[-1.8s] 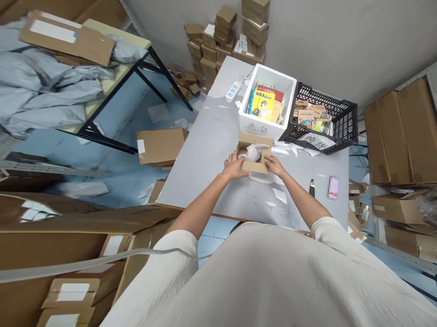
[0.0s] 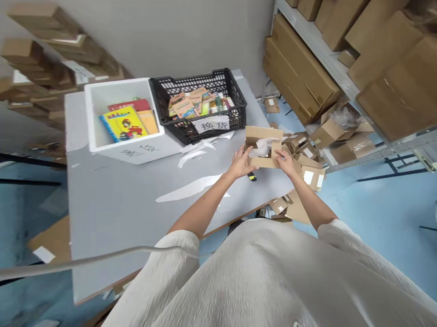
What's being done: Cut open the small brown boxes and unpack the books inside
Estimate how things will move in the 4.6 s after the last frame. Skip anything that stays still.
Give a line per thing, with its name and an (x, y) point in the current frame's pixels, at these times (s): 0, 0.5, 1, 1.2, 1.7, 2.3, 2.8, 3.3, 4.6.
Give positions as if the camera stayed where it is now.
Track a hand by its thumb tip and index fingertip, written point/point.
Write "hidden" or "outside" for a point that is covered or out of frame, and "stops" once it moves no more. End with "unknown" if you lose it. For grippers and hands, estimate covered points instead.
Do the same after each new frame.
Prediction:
open small brown box with white packing: (264, 148) (302, 149) (299, 147) (299, 147) (299, 147) hidden hidden hidden hidden
left hand: (257, 169)/(252, 147) (293, 157)/(294, 142) (282, 167)/(283, 159) (272, 170)/(273, 161) (242, 180)/(242, 171) (172, 233)/(171, 220) (97, 323)/(90, 310) outside outside
right hand: (274, 155)/(273, 151) (315, 161)/(314, 155) (300, 163)/(297, 161) (288, 162)/(285, 161) (258, 169)/(255, 168) (189, 210)/(187, 209) (94, 290)/(98, 287) outside outside

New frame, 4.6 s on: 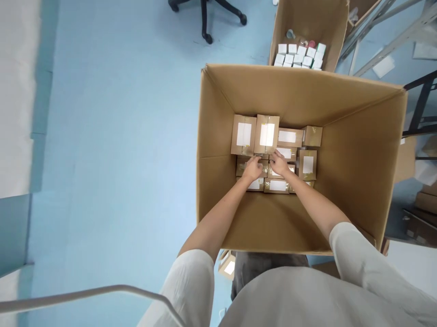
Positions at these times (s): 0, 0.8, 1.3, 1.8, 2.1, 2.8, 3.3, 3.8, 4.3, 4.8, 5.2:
sealed small brown box: (267, 134) (273, 139) (274, 140) (279, 142) (303, 143) outside (428, 290) (431, 297) (432, 305) stops
left hand: (260, 166)/(263, 158) (266, 157)/(263, 149) (267, 162)/(267, 154) (268, 163)/(261, 149) (286, 169)/(280, 148) (418, 250)/(433, 224) (415, 294)/(429, 292) (414, 295)/(422, 295) (364, 227)/(379, 220) (271, 168)/(273, 158) (254, 160)/(254, 151)
right hand: (270, 163)/(268, 154) (267, 158)/(280, 147) (274, 159)/(285, 150) (287, 169)/(293, 155) (311, 178)/(317, 160) outside/(434, 253) outside/(436, 318) (430, 318)/(432, 303) (395, 246)/(391, 224) (286, 179)/(280, 168) (266, 172)/(260, 166)

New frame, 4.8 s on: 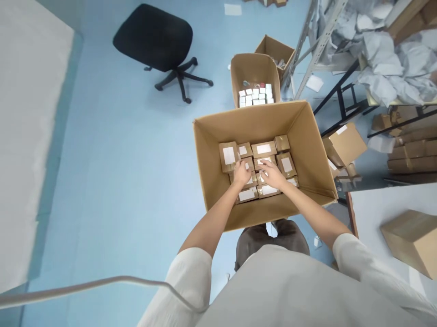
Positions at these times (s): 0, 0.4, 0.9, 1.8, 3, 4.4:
sealed small brown box with white labels: (229, 155) (229, 155) (229, 156) (238, 159) (344, 145) (426, 228)
left hand: (250, 169)/(250, 162) (240, 169)/(238, 163) (236, 171)/(232, 164) (240, 173)/(236, 166) (325, 161)/(325, 153) (391, 215)/(393, 213)
right hand: (260, 171)/(255, 166) (250, 175)/(245, 172) (246, 173)/(241, 172) (251, 167)/(249, 162) (343, 177)/(346, 167) (394, 230)/(399, 219)

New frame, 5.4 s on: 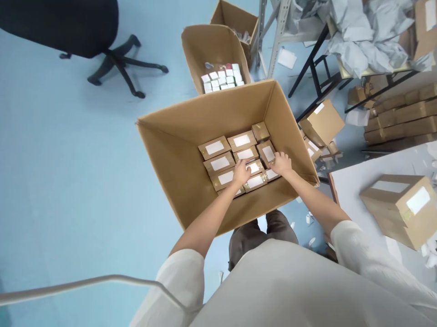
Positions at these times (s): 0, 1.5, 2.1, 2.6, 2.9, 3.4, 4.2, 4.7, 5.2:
sealed small brown box with white labels: (399, 203) (399, 203) (399, 203) (399, 203) (399, 203) (399, 203) (401, 195) (404, 210) (416, 235)
sealed small brown box with white labels: (267, 153) (266, 150) (263, 150) (273, 148) (332, 150) (365, 186) (375, 171) (392, 186) (405, 210)
left hand: (247, 168)/(251, 161) (255, 167)/(257, 163) (249, 167)/(252, 161) (268, 151)/(266, 142) (328, 153)/(328, 140) (356, 192)/(356, 185) (349, 181)/(362, 171) (365, 185)/(379, 184) (376, 207)/(389, 207)
right hand: (271, 163)/(274, 155) (263, 159)/(270, 151) (260, 163)/(268, 152) (274, 158)/(289, 146) (329, 161)/(348, 151) (358, 188)/(366, 186) (382, 189)/(387, 184) (388, 206)/(393, 203) (400, 228)/(402, 226)

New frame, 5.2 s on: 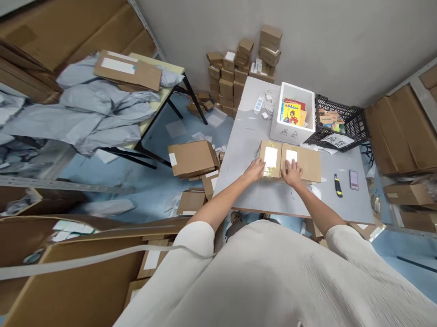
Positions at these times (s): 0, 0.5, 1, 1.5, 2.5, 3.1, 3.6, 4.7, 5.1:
sealed small brown box with white labels: (291, 161) (293, 159) (290, 161) (290, 161) (292, 159) (281, 158) (267, 159) (261, 159) (259, 158)
sealed small brown box with white labels: (270, 159) (272, 158) (254, 154) (242, 156) (235, 153) stops
left hand: (261, 177)/(266, 166) (274, 177)/(273, 163) (249, 167)/(245, 156) (236, 172)/(239, 161) (280, 172)/(287, 166) (270, 166)/(268, 162) (253, 169)/(250, 160) (270, 173)/(276, 163) (295, 177)/(300, 169)
right hand: (282, 168)/(286, 161) (284, 167)/(282, 159) (261, 169)/(259, 161) (252, 170)/(251, 159) (293, 170)/(292, 164) (283, 168)/(280, 160) (270, 174)/(274, 163) (286, 175)/(288, 168) (310, 177)/(310, 171)

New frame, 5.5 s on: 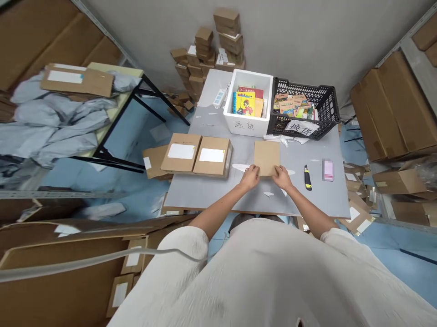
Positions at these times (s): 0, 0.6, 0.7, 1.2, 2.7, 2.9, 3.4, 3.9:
sealed small brown box: (267, 158) (265, 160) (265, 161) (265, 162) (283, 168) stops
left hand: (256, 177)/(260, 171) (260, 177)/(263, 178) (259, 179)/(262, 180) (255, 179)/(258, 178) (265, 160)/(261, 157) (266, 166)/(263, 161) (267, 165)/(263, 156) (267, 166)/(262, 153)
right hand: (273, 176)/(274, 167) (272, 160)/(273, 152) (272, 159)/(272, 151) (276, 160)/(280, 155) (301, 166)/(302, 164) (298, 168)/(298, 168) (297, 169)/(298, 165) (296, 169)/(302, 159)

